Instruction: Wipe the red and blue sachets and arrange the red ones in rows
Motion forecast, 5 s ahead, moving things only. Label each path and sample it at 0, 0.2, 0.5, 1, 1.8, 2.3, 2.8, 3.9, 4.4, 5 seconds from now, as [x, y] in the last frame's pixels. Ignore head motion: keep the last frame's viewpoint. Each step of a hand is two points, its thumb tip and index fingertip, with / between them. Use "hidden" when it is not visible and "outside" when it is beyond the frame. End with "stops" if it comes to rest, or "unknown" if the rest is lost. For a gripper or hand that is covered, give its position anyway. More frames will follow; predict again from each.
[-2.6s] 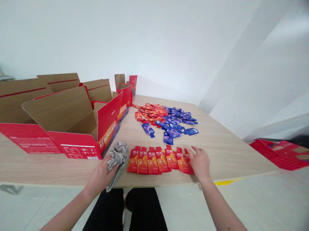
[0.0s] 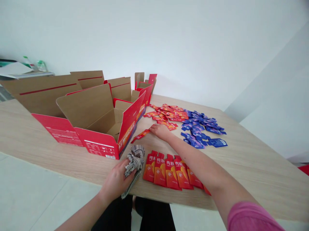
grey striped cloth: [135, 163] [135, 163] [134, 162] [135, 163] [160, 163] [166, 211] [139, 156] [225, 192] [198, 193] [210, 227]
red sachet: [141, 135] [137, 138] [132, 144] [131, 147] [168, 191] [184, 166] [182, 170] hidden hidden hidden
red sachet: hidden hidden [150, 133] [150, 133] [150, 133] [150, 133] [150, 133] [147, 130] [159, 141] [192, 175]
left hand: [134, 168]/[135, 163] [134, 168]/[136, 163] [134, 168]/[136, 161] [134, 167]/[135, 161] [159, 182]/[162, 176] [174, 198]/[170, 181] [143, 158]/[141, 150] [150, 136]/[147, 135] [202, 181]/[202, 195] [195, 168]/[186, 159]

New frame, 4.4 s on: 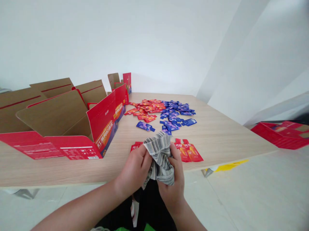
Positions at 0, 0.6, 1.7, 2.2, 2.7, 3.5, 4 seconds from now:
grey striped cloth: [159, 158] [169, 177] [205, 162] [176, 162] [153, 163] [145, 165] [143, 161]
red sachet: [135, 133] [155, 148] [124, 148] [120, 146] hidden hidden hidden
blue sachet: [145, 126] [145, 126] [145, 126] [145, 126] [145, 126] [145, 126] [159, 129]
group of red sachets: [182, 151] [182, 151] [182, 151] [151, 151] [135, 147] stops
left hand: [155, 147]/[158, 156] [149, 140]/[150, 137] [138, 157]/[138, 146] [135, 162]/[138, 152] [128, 158]/[128, 145] [138, 128]/[135, 118] [158, 129]/[156, 127]
right hand: [156, 169]/[159, 161] [169, 165]/[168, 153] [203, 160]/[206, 155] [172, 159]/[170, 153] [151, 155]/[147, 148] [145, 162]/[143, 155] [143, 162]/[142, 155]

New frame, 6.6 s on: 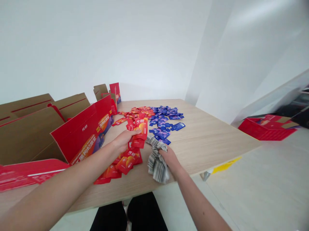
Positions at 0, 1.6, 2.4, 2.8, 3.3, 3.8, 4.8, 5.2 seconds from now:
grey striped cloth: [157, 159] [166, 162] [169, 161] [173, 159] [144, 189] [149, 189] [164, 185] [173, 178]
red sachet: [141, 130] [147, 158] [146, 158] [139, 165] [133, 151] [113, 156] hidden hidden
red sachet: hidden hidden hidden hidden [141, 163] [141, 163] [146, 168] [127, 165]
left hand: [142, 130]/[141, 132] [153, 148]/[154, 152] [152, 161]/[144, 155] [143, 160]/[142, 159] [129, 146]/[132, 147] [114, 147]/[113, 144] [153, 177]/[155, 171] [139, 161]/[141, 160]
right hand: [157, 152]/[154, 147] [167, 156]/[166, 155] [172, 155]/[169, 154] [172, 159]/[172, 150] [149, 184]/[147, 173] [151, 177]/[151, 171] [168, 175]/[169, 170] [176, 172]/[177, 166]

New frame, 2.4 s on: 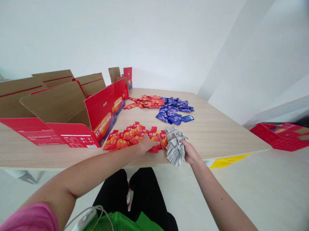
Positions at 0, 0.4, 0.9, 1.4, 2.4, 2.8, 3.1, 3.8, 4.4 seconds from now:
grey striped cloth: [175, 145] [181, 142] [152, 161] [157, 161] [169, 162] [177, 157] [147, 149] [158, 171] [153, 145]
red sachet: [154, 139] [149, 142] [146, 129] [126, 132] hidden hidden hidden hidden hidden
red sachet: hidden hidden [155, 137] [155, 137] [158, 143] [144, 135] [149, 139] [160, 150] [146, 160]
left hand: [159, 142]/[152, 137] [153, 139]/[152, 138] [143, 124]/[145, 126] [127, 125]/[126, 122] [159, 154]/[161, 150] [149, 138]/[151, 138] [147, 146]/[156, 148] [151, 162]/[151, 159] [151, 165]/[149, 172]
right hand: [178, 140]/[175, 139] [180, 141]/[181, 134] [156, 158]/[155, 149] [160, 152]/[159, 148] [173, 154]/[174, 152] [181, 152]/[183, 149] [152, 157]/[152, 144] [164, 148]/[165, 144] [152, 153]/[155, 145]

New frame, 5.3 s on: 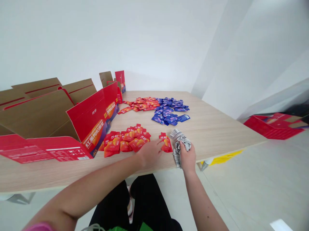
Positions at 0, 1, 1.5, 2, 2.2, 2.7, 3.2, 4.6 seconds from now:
grey striped cloth: [179, 144] [169, 167] [171, 167] [152, 158] [169, 149] [146, 162] [161, 150] [166, 140]
red sachet: [165, 143] [168, 151] [163, 160] [151, 180] [153, 170] [146, 184] [113, 143] hidden
left hand: [161, 151]/[164, 143] [157, 162]/[167, 155] [163, 176]/[160, 182] [154, 173]/[156, 183] [151, 183]/[147, 193] [150, 181]/[147, 186] [122, 145]/[119, 150] outside
right hand: [180, 141]/[182, 141] [184, 147]/[174, 145] [171, 151]/[172, 146] [149, 167]/[150, 155] [169, 144]/[170, 145] [144, 173]/[143, 160] [161, 150]/[163, 149] [162, 144]/[166, 139]

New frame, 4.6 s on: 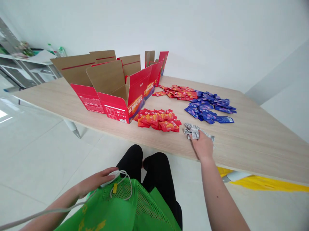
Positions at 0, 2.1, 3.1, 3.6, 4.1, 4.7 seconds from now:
left hand: [117, 174]/[120, 169] [109, 133]/[109, 128] [118, 122]/[120, 125] unknown
right hand: [191, 134]/[196, 131] [184, 113]/[184, 109] [165, 95]/[168, 90] [159, 93]/[161, 91] unknown

